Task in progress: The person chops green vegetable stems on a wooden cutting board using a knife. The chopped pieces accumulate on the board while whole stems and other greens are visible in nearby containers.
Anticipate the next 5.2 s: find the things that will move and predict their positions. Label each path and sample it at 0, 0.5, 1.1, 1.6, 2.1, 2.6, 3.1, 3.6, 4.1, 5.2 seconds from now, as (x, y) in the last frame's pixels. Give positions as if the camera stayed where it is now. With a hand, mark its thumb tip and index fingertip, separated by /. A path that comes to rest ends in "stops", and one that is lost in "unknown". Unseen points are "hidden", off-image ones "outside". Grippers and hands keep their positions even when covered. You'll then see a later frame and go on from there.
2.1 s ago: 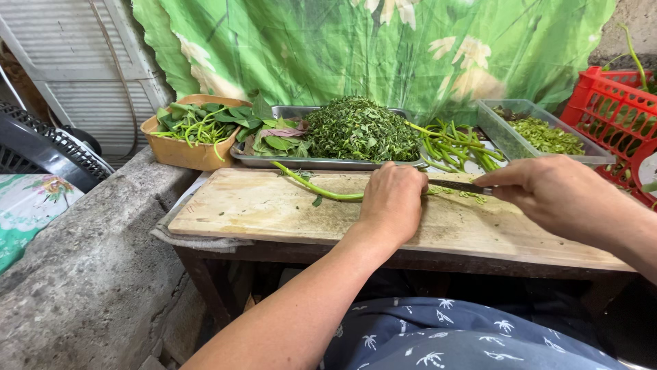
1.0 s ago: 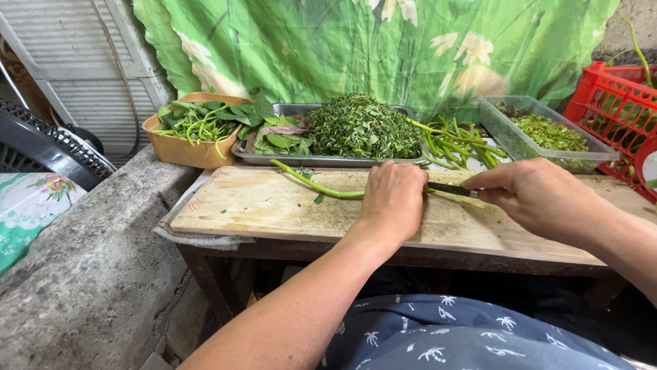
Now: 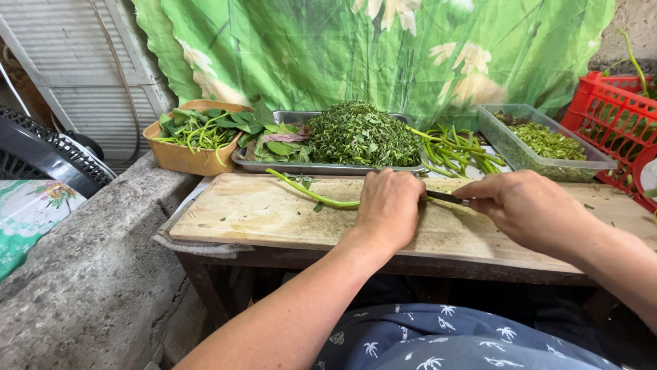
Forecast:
small dark-bladed knife: (456, 200) (469, 202) (454, 200) (478, 201) (457, 201) (471, 205) (448, 201) (471, 195) (456, 201) (452, 202)
right hand: (467, 205)/(458, 193) (481, 209)/(472, 194) (468, 208)/(456, 199) (497, 209)/(485, 195) (472, 206)/(464, 194) (488, 211)/(482, 199) (459, 206)/(449, 194) (487, 203)/(480, 192) (471, 208)/(461, 197) (465, 210)/(453, 195)

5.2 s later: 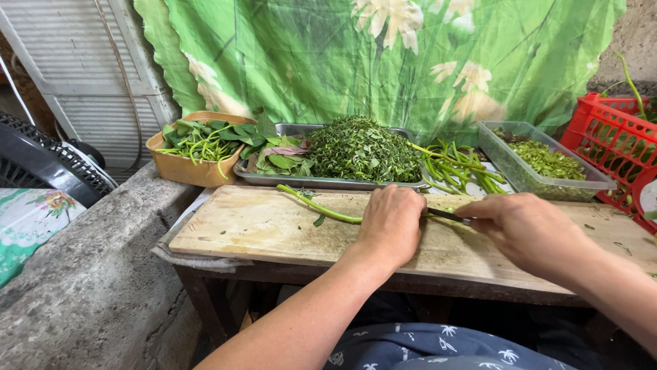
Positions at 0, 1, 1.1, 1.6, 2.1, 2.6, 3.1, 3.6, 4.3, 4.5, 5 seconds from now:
small dark-bladed knife: (454, 217) (450, 216) (442, 216) (465, 216) (446, 218) (463, 218) (443, 217) (459, 217) (472, 218) (466, 216) (444, 216)
right hand: (467, 226)/(455, 210) (461, 226)/(451, 211) (455, 224)/(445, 212) (482, 222)/(473, 208) (454, 226)/(448, 213) (482, 226)/(470, 215) (448, 224)/(443, 212) (478, 226)/(468, 212) (489, 227)/(480, 214) (484, 225)/(475, 210) (458, 223)/(444, 209)

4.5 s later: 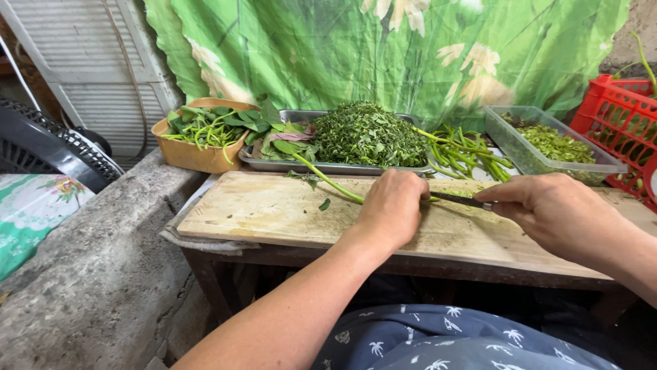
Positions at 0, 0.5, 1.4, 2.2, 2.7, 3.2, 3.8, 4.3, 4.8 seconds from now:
small dark-bladed knife: (472, 201) (450, 202) (465, 203) (468, 202) (448, 203) (467, 200) (461, 205) (460, 204) (471, 206)
left hand: (411, 202)/(427, 201) (411, 206)/(425, 201) (412, 202)/(426, 203) (410, 200)/(418, 205) (413, 204)/(415, 207) (410, 199)/(420, 203) (409, 199)/(422, 199) (411, 200)/(416, 205) (407, 200)/(416, 204)
right hand: (491, 210)/(481, 195) (464, 209)/(450, 195) (480, 210)/(471, 196) (482, 210)/(474, 195) (457, 211)/(445, 195) (483, 209)/(476, 194) (476, 215)/(467, 202) (476, 214)/(465, 200) (486, 212)/(475, 197)

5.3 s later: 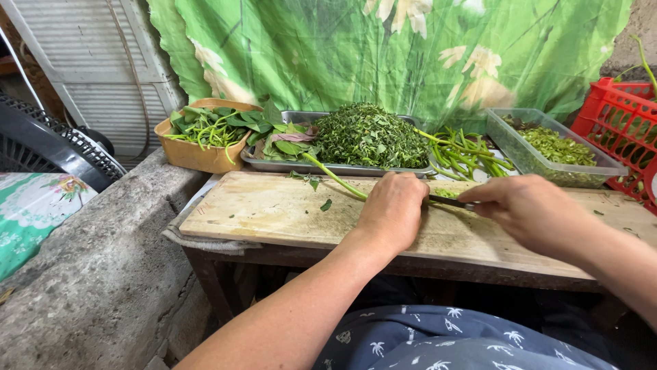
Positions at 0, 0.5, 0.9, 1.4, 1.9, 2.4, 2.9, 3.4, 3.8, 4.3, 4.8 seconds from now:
small dark-bladed knife: (458, 203) (476, 200) (456, 203) (474, 202) (463, 204) (477, 202) (457, 205) (480, 203) (458, 205) (473, 205) (455, 205)
right hand: (470, 210)/(458, 193) (491, 208)/(484, 196) (465, 210)/(457, 193) (489, 209)/(482, 198) (472, 210)/(462, 196) (494, 211)/(487, 197) (469, 213)/(457, 196) (493, 210)/(486, 196) (468, 212)/(458, 196) (491, 213)/(481, 199) (465, 214)/(455, 196)

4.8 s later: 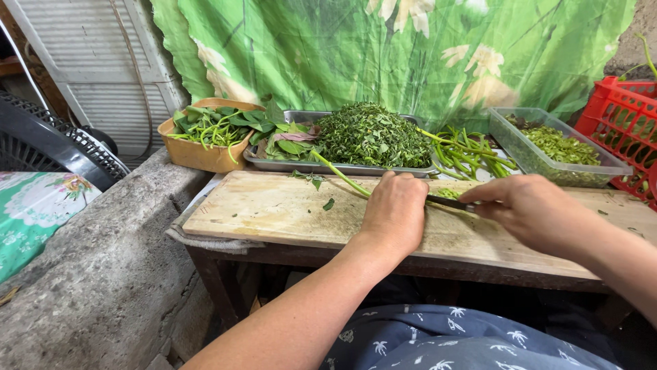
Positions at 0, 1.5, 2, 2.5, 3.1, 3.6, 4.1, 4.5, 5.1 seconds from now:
small dark-bladed knife: (459, 205) (474, 205) (461, 206) (474, 204) (448, 205) (468, 203) (444, 203) (469, 202) (448, 204)
right hand: (469, 213)/(459, 196) (494, 215)/(484, 201) (474, 213)/(462, 199) (489, 210)/(481, 196) (461, 213)/(448, 197) (487, 211)/(477, 198) (460, 208)/(448, 198) (489, 211)/(479, 200) (466, 210)/(455, 200)

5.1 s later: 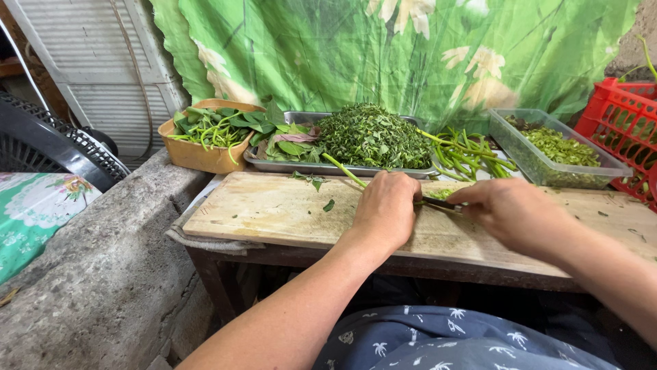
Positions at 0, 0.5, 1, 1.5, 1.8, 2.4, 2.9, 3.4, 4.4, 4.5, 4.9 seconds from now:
small dark-bladed knife: (448, 205) (476, 206) (458, 206) (468, 209) (468, 206) (458, 208) (465, 208) (457, 207) (463, 206) (474, 205) (466, 210)
left hand: (407, 205)/(414, 206) (406, 202)/(424, 197) (410, 205)/(422, 201) (413, 202)/(419, 203) (406, 204)/(418, 201) (403, 201)/(424, 198) (407, 200)/(422, 200) (404, 199)/(422, 200) (408, 199)/(423, 198) (409, 197)/(426, 197) (412, 202)/(423, 202)
right hand: (466, 212)/(454, 201) (493, 211)/(483, 197) (474, 215)/(462, 199) (488, 219)/(478, 202) (486, 211)/(476, 198) (475, 217)/(465, 202) (481, 213)/(474, 200) (472, 217)/(464, 203) (481, 215)/(467, 200) (491, 212)/(479, 197) (479, 217)/(470, 203)

